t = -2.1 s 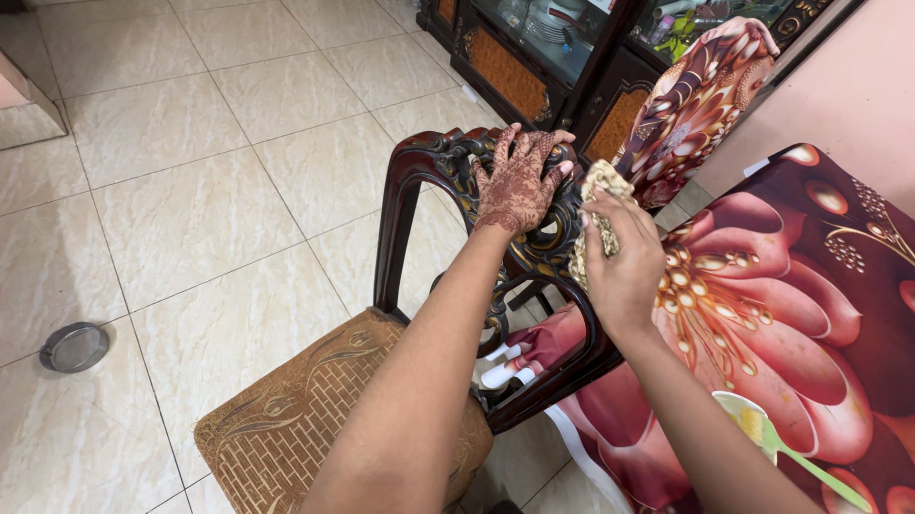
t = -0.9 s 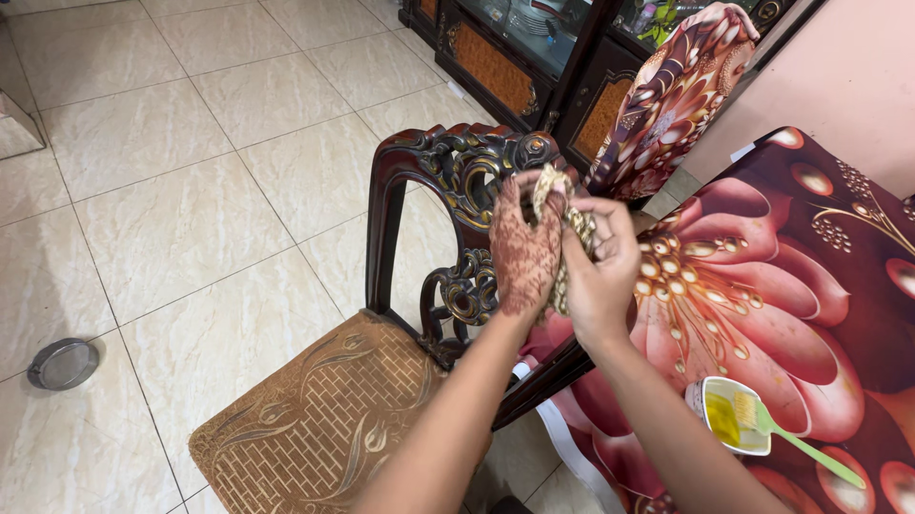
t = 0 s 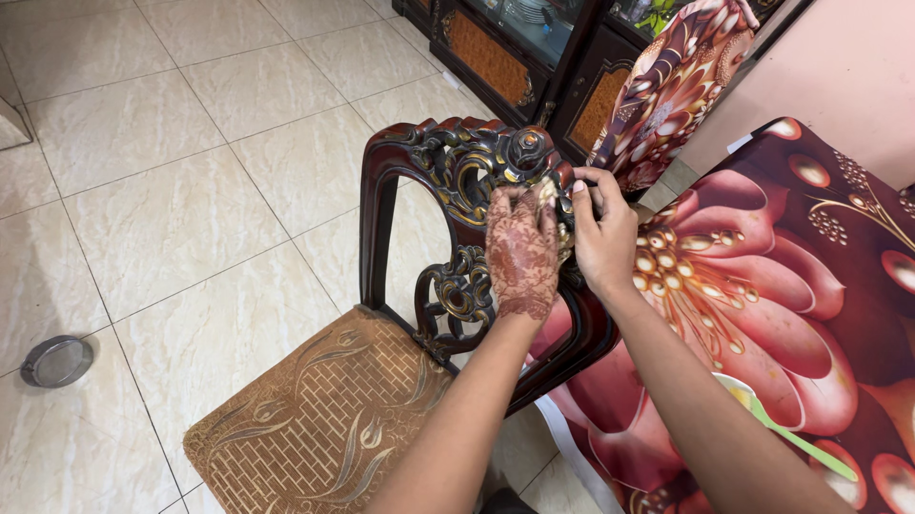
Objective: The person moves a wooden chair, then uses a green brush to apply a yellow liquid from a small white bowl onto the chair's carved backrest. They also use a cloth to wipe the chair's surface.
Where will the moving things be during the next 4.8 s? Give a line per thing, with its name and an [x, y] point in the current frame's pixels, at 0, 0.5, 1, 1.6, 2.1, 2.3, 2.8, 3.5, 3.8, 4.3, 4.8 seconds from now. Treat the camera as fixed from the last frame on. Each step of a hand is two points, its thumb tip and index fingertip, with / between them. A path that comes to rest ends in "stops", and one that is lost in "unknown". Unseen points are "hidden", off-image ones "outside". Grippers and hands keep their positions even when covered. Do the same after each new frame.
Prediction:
beige patterned cloth: [545, 200] [543, 197] [539, 199] [543, 174] [531, 183] [544, 175] [524, 163] [502, 185] [527, 182] [530, 206] [523, 203]
left hand: [551, 205]/[543, 187] [548, 208]/[541, 185] [543, 211]/[538, 189] [546, 178]/[542, 160] [535, 182]/[530, 172] [549, 178]/[541, 167] [523, 174]/[516, 153] [496, 174]/[491, 162] [512, 138]/[486, 131] [510, 161]/[494, 160] [507, 157]/[497, 155]

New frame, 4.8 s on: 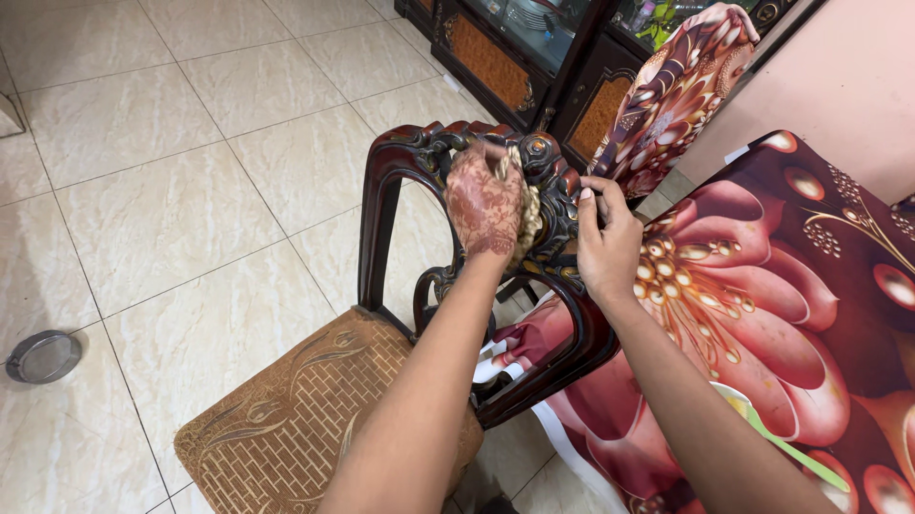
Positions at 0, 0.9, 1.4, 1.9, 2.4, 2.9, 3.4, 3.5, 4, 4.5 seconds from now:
beige patterned cloth: [526, 207] [503, 155] [501, 187] [520, 198] [506, 230] [514, 224] [531, 250] [538, 249] [536, 245] [534, 254]
left hand: [511, 160]/[502, 158] [496, 131]/[487, 128] [492, 162]/[491, 150] [490, 135]/[480, 145] [499, 178]/[490, 173] [500, 178]/[492, 170] [516, 196]/[506, 194] [526, 203]/[517, 197] [522, 201]/[507, 190] [524, 207]/[519, 206]

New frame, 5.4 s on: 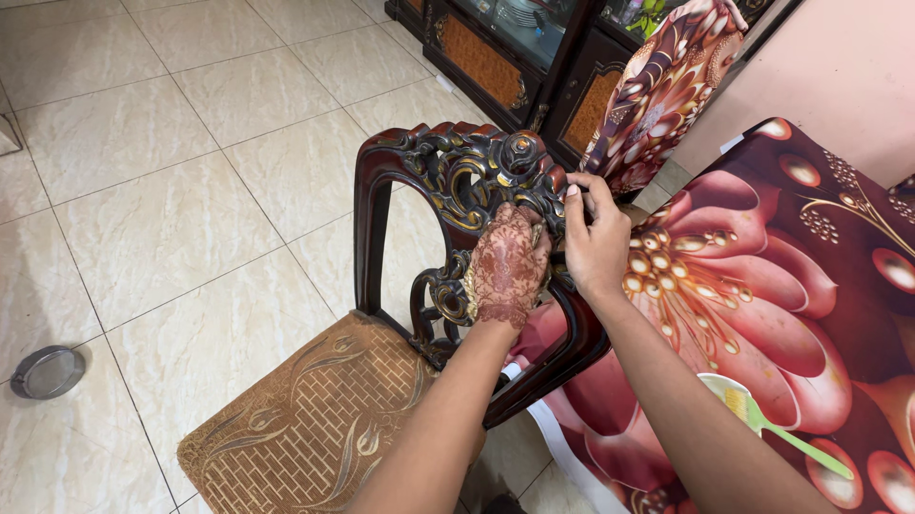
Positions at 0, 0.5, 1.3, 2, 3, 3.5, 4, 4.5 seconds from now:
beige patterned cloth: [476, 283] [546, 263] [552, 276] [536, 290] [483, 119] [490, 125] [485, 193] [475, 180]
left hand: [543, 232]/[535, 222] [520, 198]/[512, 202] [539, 219]/[528, 216] [535, 250]/[527, 243] [475, 140]/[472, 109] [496, 164]/[506, 133] [482, 195]/[476, 164] [470, 175]/[466, 146]

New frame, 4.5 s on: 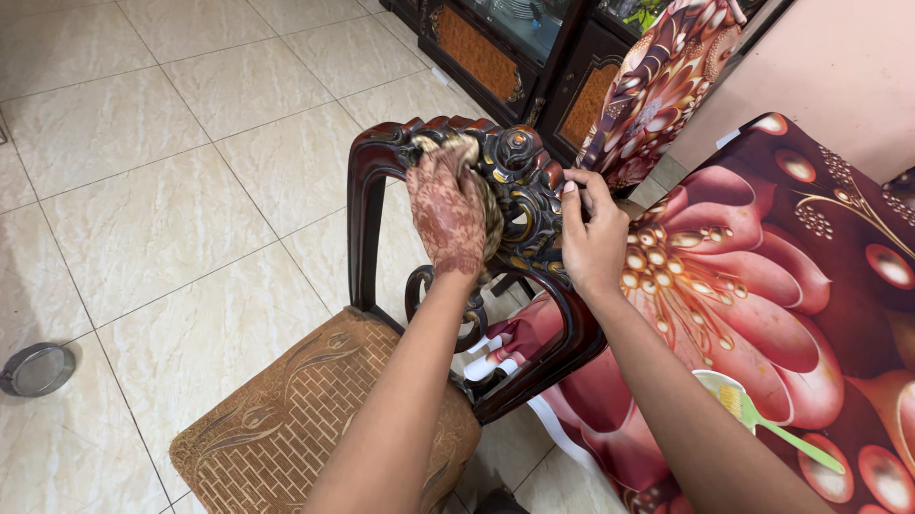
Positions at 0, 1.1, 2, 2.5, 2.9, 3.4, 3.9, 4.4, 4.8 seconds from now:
beige patterned cloth: [472, 174] [449, 164] [411, 151] [414, 151] [421, 190] [414, 165] [407, 180] [388, 194] [383, 189]
left hand: [467, 169]/[463, 140] [440, 171]/[442, 151] [417, 158]/[411, 139] [421, 163]/[415, 143] [419, 198]/[412, 179] [417, 184]/[413, 169] [416, 197]/[407, 193] [440, 175]/[422, 150] [447, 185]/[429, 150]

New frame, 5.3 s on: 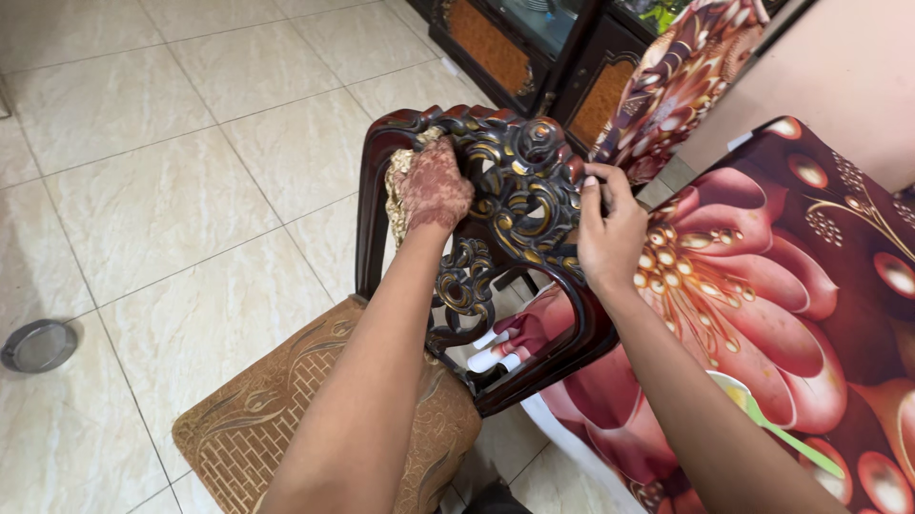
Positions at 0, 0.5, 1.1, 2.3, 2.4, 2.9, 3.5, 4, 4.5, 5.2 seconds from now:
beige patterned cloth: [402, 174] [397, 293] [490, 247] [489, 262] [489, 261] [499, 266] [496, 264] [497, 266] [497, 264] [495, 290]
green long-handled brush: [779, 433] [779, 433] [779, 433] [779, 433] [779, 433] [780, 436] [779, 435] [779, 432] [784, 439] [795, 277]
left hand: [461, 178]/[445, 139] [445, 242]/[439, 229] [515, 263]/[511, 219] [516, 261]/[508, 214] [515, 261]/[503, 212] [513, 261]/[503, 217] [513, 260]/[495, 213] [515, 261]/[499, 213] [514, 262]/[499, 215] [515, 266]/[517, 224]
right hand: [592, 179]/[586, 171] [589, 179]/[588, 169] [589, 184]/[589, 174] [634, 266]/[623, 241] [669, 294]/[660, 272] [742, 416]/[762, 393] [753, 448]/[761, 415] [750, 458]/[762, 410] [776, 442]/[768, 424] [751, 268]/[748, 208]

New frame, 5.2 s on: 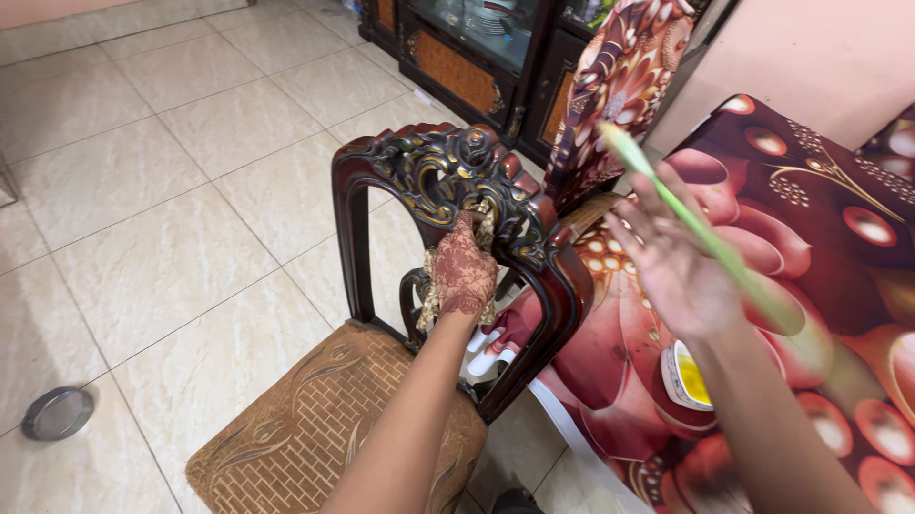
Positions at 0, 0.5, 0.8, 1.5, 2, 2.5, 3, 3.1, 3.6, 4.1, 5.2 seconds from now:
beige patterned cloth: [450, 271] [394, 315] [368, 348] [298, 394] stops
green long-handled brush: [693, 221] [596, 133] [576, 126] [548, 65] [510, 54] [474, 40] [476, 44] [479, 42] [489, 30] [576, 50] [528, 66]
left hand: [482, 257]/[479, 220] [414, 318]/[405, 310] [391, 347]/[385, 333] [385, 181]/[385, 166] [445, 185]/[444, 166] [438, 190]/[437, 172] [434, 198]/[430, 180] [432, 201]/[428, 182] [431, 209]/[428, 190] [438, 216]/[433, 197] [455, 217]/[452, 202]
right hand: [669, 223]/[663, 173] [544, 118]/[528, 124] [538, 123]/[530, 137] [513, 88]/[508, 109] [507, 71]/[508, 98] [478, 82]/[480, 99] [479, 91]/[480, 96] [488, 86]/[492, 96] [496, 44]/[492, 68] [556, 64]/[541, 86] [511, 100]/[505, 115]

